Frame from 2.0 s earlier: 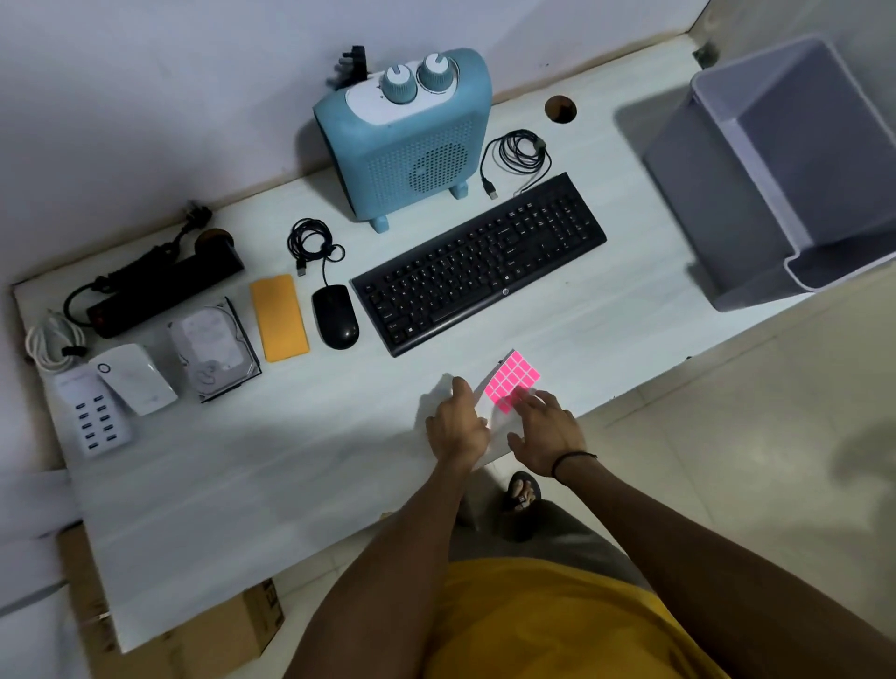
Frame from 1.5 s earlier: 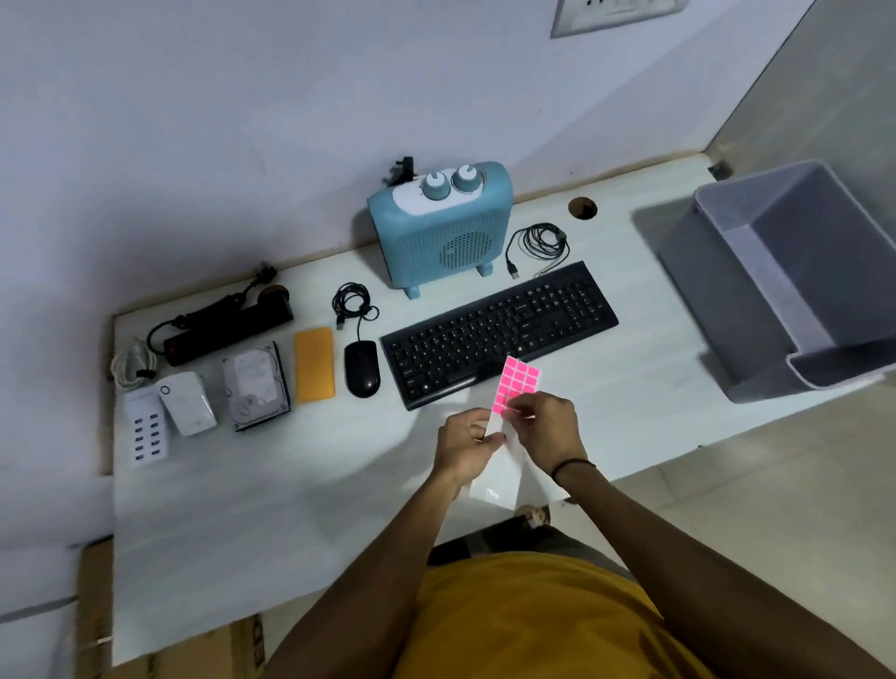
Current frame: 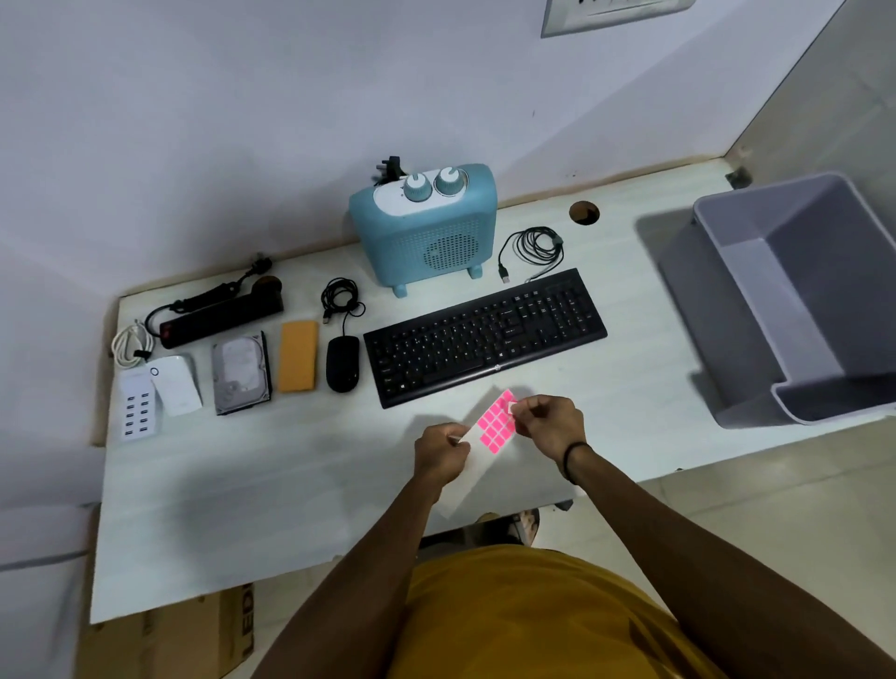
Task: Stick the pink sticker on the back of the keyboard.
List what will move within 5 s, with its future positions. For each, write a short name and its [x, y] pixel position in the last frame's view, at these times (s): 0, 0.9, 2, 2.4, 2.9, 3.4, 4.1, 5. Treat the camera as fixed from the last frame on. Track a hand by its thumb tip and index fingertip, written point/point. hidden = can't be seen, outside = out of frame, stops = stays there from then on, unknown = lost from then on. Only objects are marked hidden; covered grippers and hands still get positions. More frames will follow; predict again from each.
black keyboard: [484, 337] [484, 337] [485, 316] [494, 344] [495, 351] [495, 345] [478, 339] [492, 358]
small pink sticker: [511, 409] [429, 354] [411, 308] [410, 346] hidden hidden hidden hidden
left hand: [462, 446]/[467, 436] [428, 364]/[429, 362] [408, 316]/[413, 312] [404, 344]/[406, 354] [413, 376]/[419, 379] [420, 403]/[424, 358] [407, 346]/[418, 336] [410, 333]/[417, 332]
right hand: [513, 408]/[512, 413] [434, 347]/[437, 345] [486, 316]/[467, 314] [505, 356]/[481, 354] [506, 366]/[487, 363] [509, 366]/[488, 360] [530, 261]/[561, 254] [559, 268]/[570, 269]

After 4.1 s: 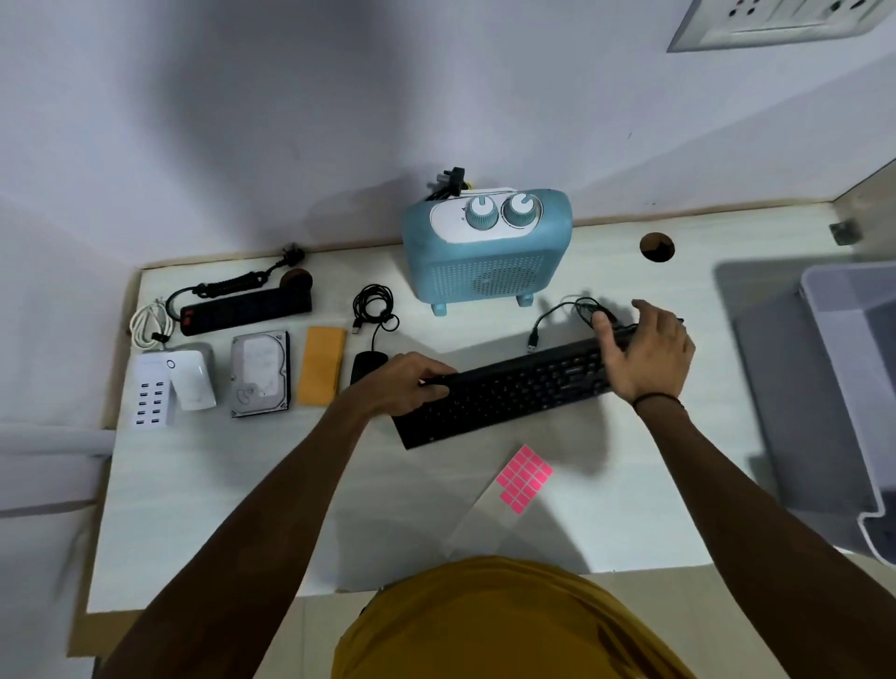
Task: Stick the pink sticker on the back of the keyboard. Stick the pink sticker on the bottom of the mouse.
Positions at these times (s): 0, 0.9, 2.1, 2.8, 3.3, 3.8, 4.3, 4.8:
pink sticker sheet: [501, 507] [501, 507] [502, 517] [518, 549] [525, 568] [534, 583] [540, 586] [514, 625]
black keyboard: [521, 386] [528, 395] stops
left hand: [443, 389]/[456, 377] [444, 361]/[453, 360] [483, 490]/[476, 480] [501, 513]/[500, 510] [512, 531]/[519, 515] [517, 524]/[525, 515] [507, 516]/[517, 502] [472, 507]/[464, 495]
right hand: [598, 319]/[633, 311] [621, 314]/[632, 314] [535, 524]/[529, 501] [529, 533]/[528, 505] [527, 518]/[525, 512] [525, 525]/[531, 508] [543, 505]/[542, 507] [523, 504]/[525, 496]

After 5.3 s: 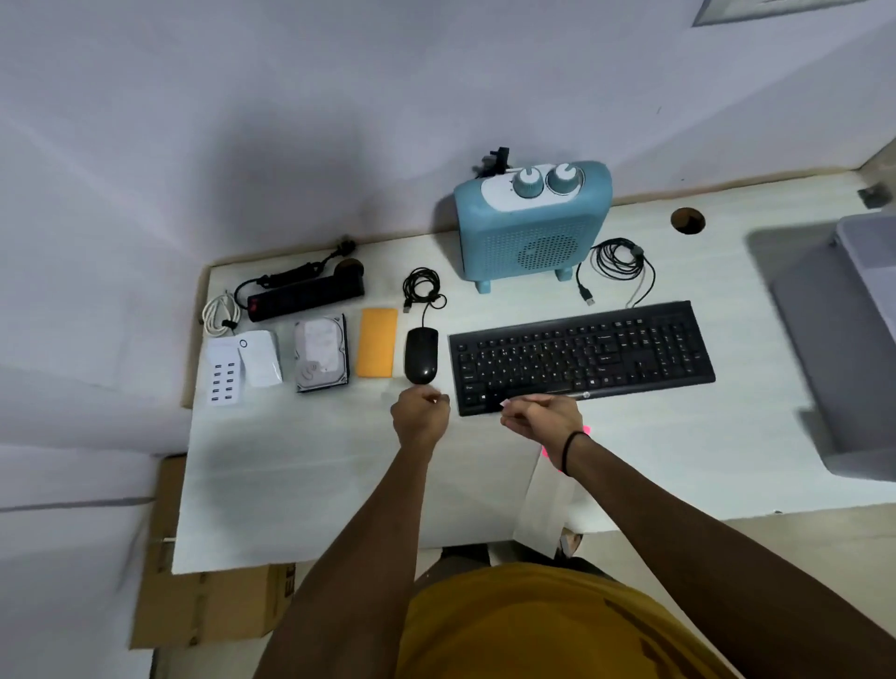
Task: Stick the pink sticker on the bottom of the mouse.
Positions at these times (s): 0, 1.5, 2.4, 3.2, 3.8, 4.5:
black wired mouse: [421, 354] [435, 356] [461, 334] [460, 346] [439, 353] [428, 357]
small pink sticker: [504, 403] [447, 341] [476, 314] [472, 332] hidden hidden
left hand: [441, 395]/[440, 392] [424, 341]/[461, 344] [443, 309]/[466, 296] [442, 329]/[466, 318] [450, 366]/[442, 325] [444, 362]/[409, 345]
right hand: [503, 409]/[505, 407] [463, 337]/[454, 335] [490, 315]/[481, 314] [477, 333]/[460, 326] [419, 308]/[420, 328] [419, 297]/[420, 301]

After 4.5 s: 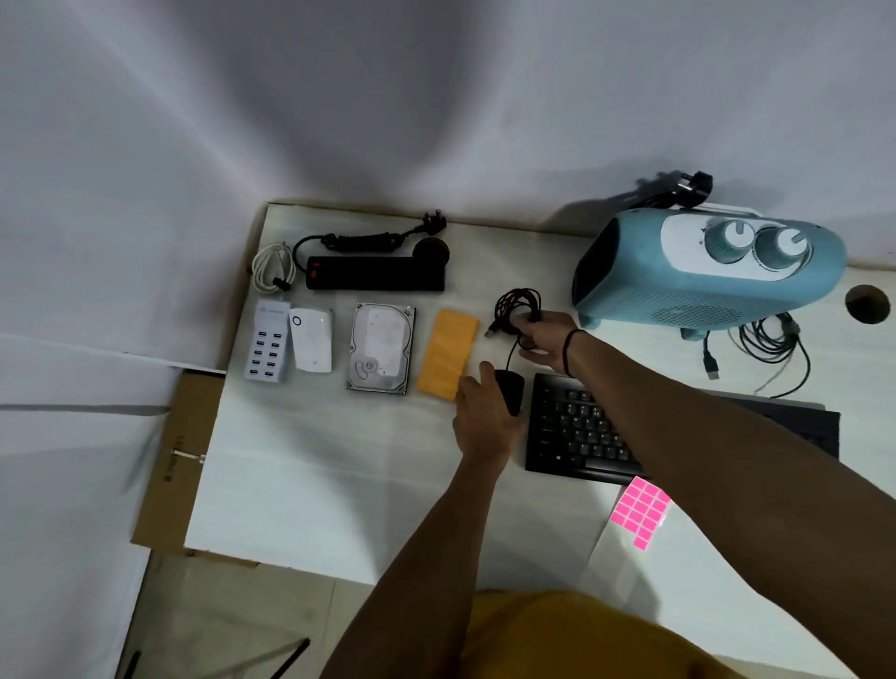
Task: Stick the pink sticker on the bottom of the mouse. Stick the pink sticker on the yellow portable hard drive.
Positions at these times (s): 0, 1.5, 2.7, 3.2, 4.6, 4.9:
pink sticker sheet: [623, 549] [621, 549] [618, 549] [589, 542] [579, 546] [579, 546]
black wired mouse: [507, 393] [501, 419] stops
small pink sticker: hidden hidden hidden [623, 548] [548, 410] [546, 399]
left hand: [527, 410]/[489, 375] [621, 517]/[613, 502] [632, 562]/[638, 553] [594, 551]/[601, 542] [475, 368]/[442, 334] [471, 354]/[443, 321]
right hand: [515, 320]/[514, 324] [647, 540]/[645, 516] [643, 571]/[652, 544] [628, 552]/[625, 547] [548, 416]/[554, 409] [542, 401]/[546, 395]

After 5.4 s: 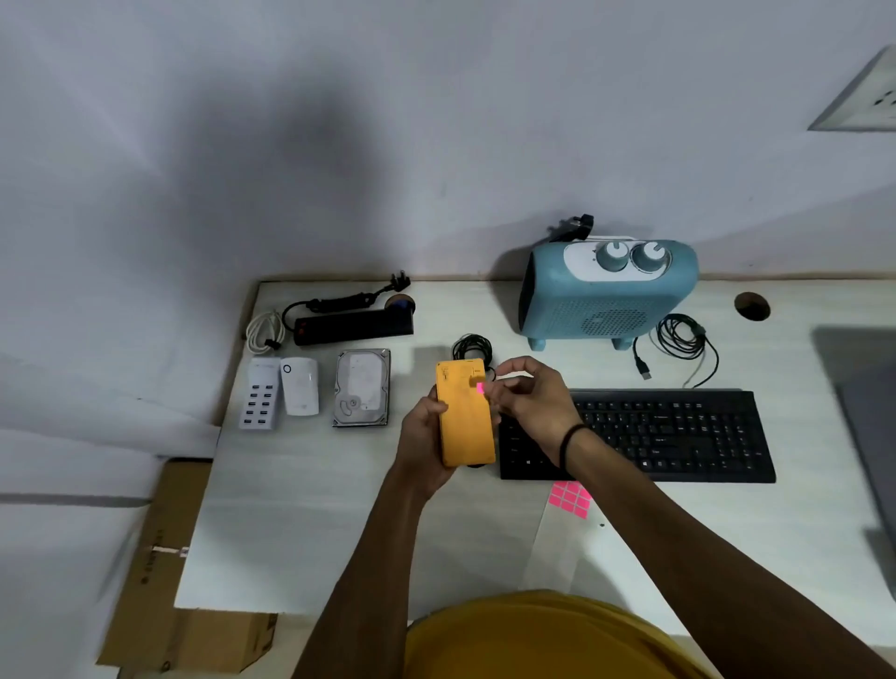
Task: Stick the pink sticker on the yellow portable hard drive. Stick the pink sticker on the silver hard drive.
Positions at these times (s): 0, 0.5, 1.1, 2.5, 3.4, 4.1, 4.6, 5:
pink sticker sheet: [560, 535] [560, 535] [560, 535] [560, 535] [560, 535] [563, 540] [596, 558] [594, 534]
yellow portable hard drive: [465, 412] [495, 419] [497, 411] [429, 431] [427, 423] [426, 432] stops
small pink sticker: [480, 388] [490, 413] hidden hidden hidden hidden hidden hidden
left hand: [449, 406]/[466, 378] [479, 414]/[492, 379] [492, 402]/[492, 373] [453, 436]/[409, 417] [457, 436]/[438, 411] [558, 517]/[550, 516] [587, 529]/[581, 518] [580, 510]/[580, 495]
right hand: [484, 389]/[495, 379] [489, 409]/[528, 384] [490, 401]/[515, 391] [475, 472]/[472, 402] [492, 471]/[497, 404] [594, 579]/[590, 525] [603, 541]/[603, 521] [595, 512]/[598, 497]

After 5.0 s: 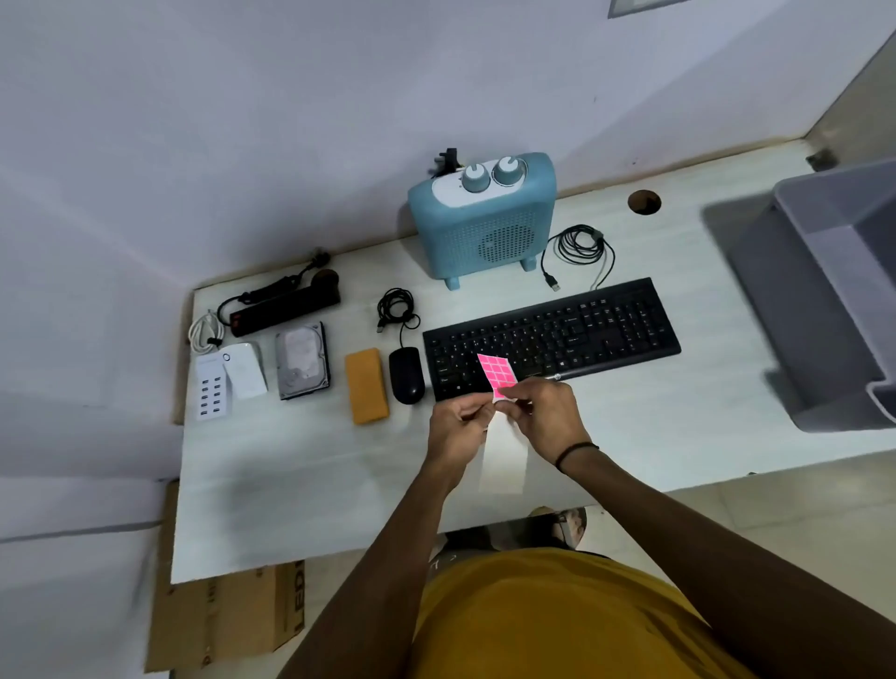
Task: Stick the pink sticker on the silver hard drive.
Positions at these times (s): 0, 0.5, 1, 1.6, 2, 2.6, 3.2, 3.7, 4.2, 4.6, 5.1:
pink sticker sheet: [504, 424] [490, 450] [456, 474] [437, 473] stops
silver hard drive: [302, 360] [302, 360] [302, 360] [302, 360] [302, 360] [302, 354] [311, 348] [268, 320] [236, 310] [239, 313] [255, 322]
small pink sticker: hidden hidden [500, 432] [372, 390] [293, 388] [238, 393] [218, 388] [195, 353] [232, 350] [243, 353] [262, 362]
left hand: [489, 407]/[491, 396] [475, 432]/[475, 420] [443, 454]/[449, 446] [368, 394]/[375, 393] [291, 388]/[295, 389] [236, 398]/[236, 397] [218, 395]/[210, 390] [200, 363]/[193, 352] [228, 351]/[223, 348] [244, 350]/[224, 348] [243, 371]/[216, 350]
right hand: [499, 405]/[501, 392] [496, 415]/[493, 415] [504, 430]/[503, 429] [374, 392]/[371, 392] [296, 394]/[298, 390] [255, 381]/[315, 331] [264, 376]/[321, 336] [249, 329]/[255, 319] [227, 320]/[230, 302] [229, 322]/[233, 303] [259, 374]/[250, 318]

